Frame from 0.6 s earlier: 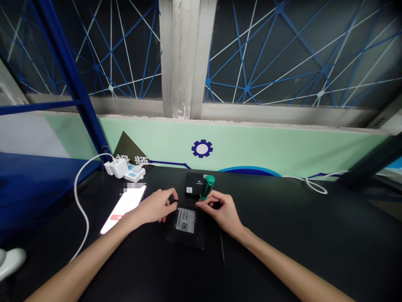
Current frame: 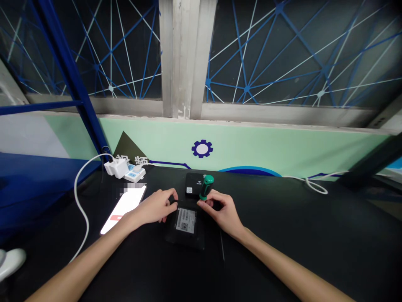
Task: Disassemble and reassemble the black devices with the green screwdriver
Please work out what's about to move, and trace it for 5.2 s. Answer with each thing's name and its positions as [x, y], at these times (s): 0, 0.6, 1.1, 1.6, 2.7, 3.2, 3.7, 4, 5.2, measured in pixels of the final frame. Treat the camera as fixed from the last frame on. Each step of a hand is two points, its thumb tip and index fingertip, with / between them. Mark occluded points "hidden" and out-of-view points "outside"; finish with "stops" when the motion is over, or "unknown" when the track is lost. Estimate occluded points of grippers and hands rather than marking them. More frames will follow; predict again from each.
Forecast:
green and black Phillips screwdriver: [204, 195] [205, 195] [204, 194] [205, 194] [214, 191] [217, 198] [215, 205] [216, 204] [220, 205]
left hand: [177, 204]/[177, 203] [178, 205]/[177, 203] [177, 205]/[176, 203] [178, 205]/[177, 204] [176, 203]/[176, 204] [177, 203]/[178, 203] [186, 204]/[187, 204] [183, 198]/[182, 202] [177, 210]/[162, 225]
right hand: [198, 201]/[205, 209] [197, 201]/[203, 208] [199, 200]/[199, 206] [198, 200]/[204, 206] [207, 195]/[204, 199] [206, 195]/[203, 198] [206, 199]/[201, 207] [209, 197]/[203, 205] [216, 194]/[211, 208]

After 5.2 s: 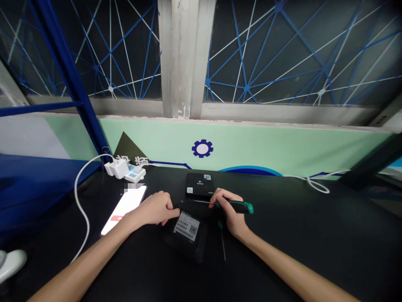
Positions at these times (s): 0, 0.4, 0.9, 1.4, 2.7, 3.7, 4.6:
green and black Phillips screwdriver: [221, 205] [225, 209] [226, 206] [211, 195] [209, 198] [206, 195] [206, 195]
black device with white barcode label: [187, 232] [187, 229] [188, 223] stops
left hand: [178, 210]/[163, 225] [178, 206]/[163, 225] [177, 203]/[164, 219] [177, 204]/[163, 218] [177, 202]/[163, 207] stops
right hand: [216, 194]/[212, 208] [221, 194]/[217, 214] [221, 192]/[220, 213] [200, 200]/[202, 195] [200, 202]/[208, 212] [201, 201]/[203, 206] [200, 201]/[207, 208]

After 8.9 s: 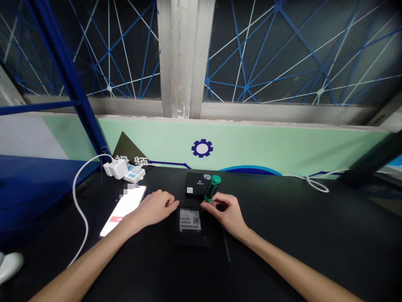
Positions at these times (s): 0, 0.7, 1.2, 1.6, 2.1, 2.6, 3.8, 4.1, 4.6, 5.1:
green and black Phillips screwdriver: [209, 197] [208, 197] [209, 199] [208, 197] [209, 196] [209, 198] [222, 191] [221, 198] [218, 205] [223, 204]
left hand: [178, 201]/[163, 209] [177, 202]/[163, 208] [177, 202]/[164, 209] [178, 202]/[163, 209] [177, 202]/[163, 209] [178, 202]/[163, 209] [178, 200]/[164, 206] [178, 198]/[173, 202] [183, 202]/[187, 198] [182, 198]/[180, 201]
right hand: [201, 202]/[213, 211] [202, 202]/[205, 208] [200, 204]/[210, 210] [201, 202]/[208, 209] [202, 201]/[203, 208] [200, 203]/[211, 210] [213, 192]/[209, 195] [210, 196]/[206, 199] [210, 199]/[204, 201] [219, 194]/[212, 206]

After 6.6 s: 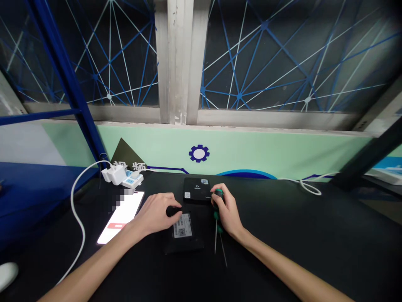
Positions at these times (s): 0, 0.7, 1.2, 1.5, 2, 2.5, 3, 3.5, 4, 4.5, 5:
green and black Phillips screwdriver: [217, 214] [212, 217] [209, 231] stops
green and black flathead screwdriver: [220, 230] [220, 230] [220, 230] [220, 230] [220, 230] [221, 230] [216, 205] [216, 188] [213, 191] [207, 188] [204, 191]
right hand: [213, 193]/[212, 193] [205, 207]/[206, 205] [205, 202]/[205, 205] [212, 196]/[213, 201] [216, 205]/[226, 211] [215, 214]/[226, 213] [212, 191]/[218, 189] [222, 179]/[226, 183] [218, 181]/[224, 184] [209, 181]/[220, 181] [208, 183]/[210, 188]

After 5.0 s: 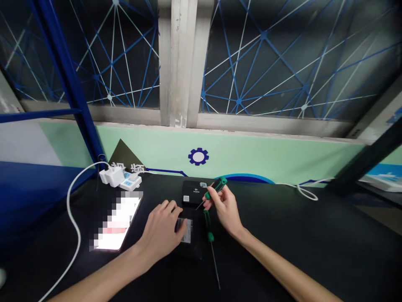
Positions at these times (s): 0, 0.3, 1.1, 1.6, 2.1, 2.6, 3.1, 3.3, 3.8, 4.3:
green and black flathead screwdriver: [208, 195] [207, 195] [204, 192] [208, 190] [205, 192] [207, 194] [226, 201] [226, 205] [222, 220] [218, 236]
left hand: [183, 217]/[184, 215] [189, 221]/[186, 216] [188, 225]/[189, 218] [190, 226]/[191, 215] [189, 223]/[190, 213] [188, 221]/[188, 215] [187, 219]/[183, 214] [187, 218]/[182, 214] [189, 216]/[180, 213] [179, 206]/[177, 213]
right hand: [209, 187]/[210, 192] [207, 186]/[209, 191] [199, 194]/[199, 192] [203, 191]/[204, 191] [199, 195]/[200, 197] [201, 195]/[203, 194] [225, 184]/[220, 193] [217, 186]/[217, 195] [212, 196]/[212, 195] [216, 207]/[219, 210]

